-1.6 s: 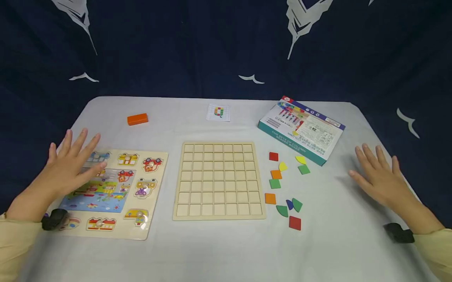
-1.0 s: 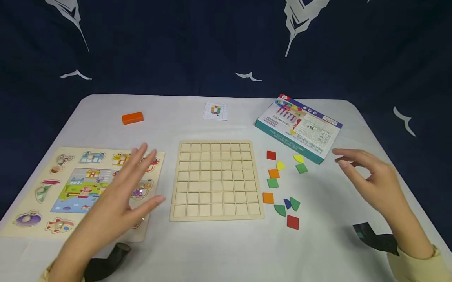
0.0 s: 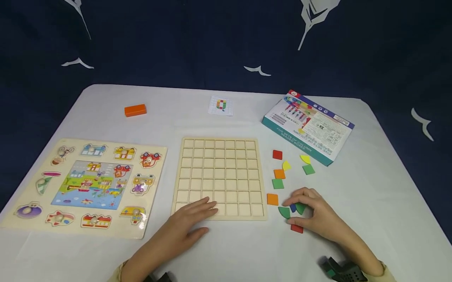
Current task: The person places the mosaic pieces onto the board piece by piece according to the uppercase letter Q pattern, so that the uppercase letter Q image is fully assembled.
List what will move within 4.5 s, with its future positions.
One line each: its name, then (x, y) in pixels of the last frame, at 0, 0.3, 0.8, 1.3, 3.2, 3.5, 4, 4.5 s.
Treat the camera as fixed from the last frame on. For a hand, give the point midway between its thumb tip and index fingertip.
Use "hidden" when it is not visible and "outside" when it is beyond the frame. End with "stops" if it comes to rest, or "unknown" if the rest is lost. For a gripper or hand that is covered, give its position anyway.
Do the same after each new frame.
green quarter-circle tile: (285, 211) (285, 211) (285, 210) (287, 191) (230, 184) stops
right hand: (290, 214) (290, 215) (292, 213) (292, 193) (235, 180) (238, 179) (284, 175) (285, 183)

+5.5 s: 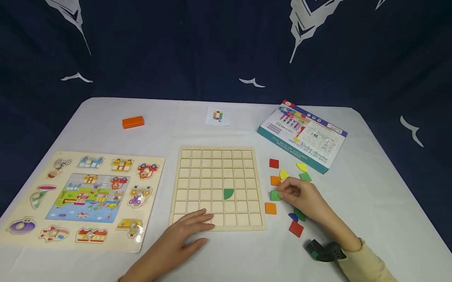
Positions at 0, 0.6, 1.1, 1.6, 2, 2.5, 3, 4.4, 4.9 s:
green square tile: (275, 196) (236, 177) (229, 179) (228, 183) stops
green square tile: (305, 177) (305, 177) (305, 177) (305, 177) (305, 177) (305, 177) (304, 178) (245, 159) (228, 168)
right hand: (283, 194) (246, 175) (237, 176) (236, 178) (269, 166) (312, 173) (310, 177) (255, 157) (236, 165)

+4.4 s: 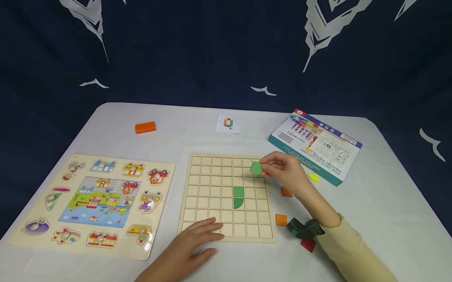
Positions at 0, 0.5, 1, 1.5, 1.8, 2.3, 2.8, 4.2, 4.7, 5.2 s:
green square tile: (256, 168) (239, 177) (238, 181) stops
red square tile: (285, 173) (285, 173) (285, 173) (285, 173) (285, 173) (285, 173) (286, 173) (230, 164) (227, 169) (227, 170)
right hand: (266, 166) (247, 173) (245, 178) (262, 170) (290, 171) (290, 172) (290, 174) (239, 160) (235, 165) (235, 166)

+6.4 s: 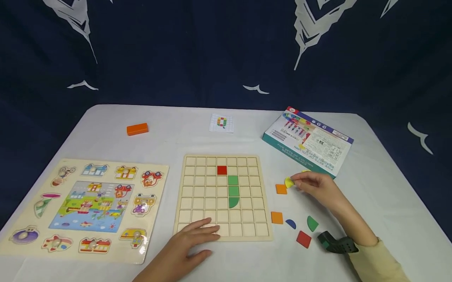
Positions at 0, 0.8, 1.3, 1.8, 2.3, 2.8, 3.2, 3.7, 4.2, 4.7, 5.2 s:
yellow quarter-circle tile: (290, 183) (289, 183) (291, 184) (285, 172) (253, 165) (236, 168) (232, 169) stops
right hand: (297, 181) (294, 181) (297, 183) (287, 170) (261, 162) (244, 165) (241, 166) (243, 166) (239, 169) (263, 164) (287, 183)

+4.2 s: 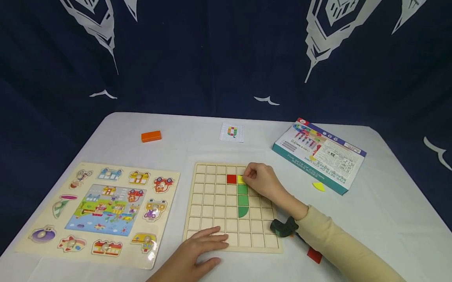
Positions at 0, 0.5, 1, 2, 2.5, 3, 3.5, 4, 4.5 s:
orange square tile: (290, 200) (290, 200) (290, 200) (294, 200) (254, 176) (224, 180) (220, 188) stops
right hand: (249, 178) (274, 174) (298, 195) (300, 197) (262, 173) (232, 177) (228, 185) (229, 184) (267, 181)

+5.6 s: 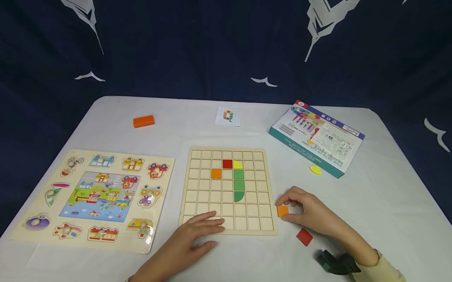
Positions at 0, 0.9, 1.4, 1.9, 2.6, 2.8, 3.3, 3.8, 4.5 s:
orange square tile: (282, 211) (247, 173) (217, 178) (216, 185) stops
yellow quarter-circle tile: (316, 170) (316, 170) (316, 170) (316, 170) (316, 170) (316, 170) (316, 170) (303, 168) (296, 169)
right hand: (284, 213) (256, 171) (225, 174) (223, 180) (275, 171) (294, 177) (321, 187) (311, 175) (302, 170)

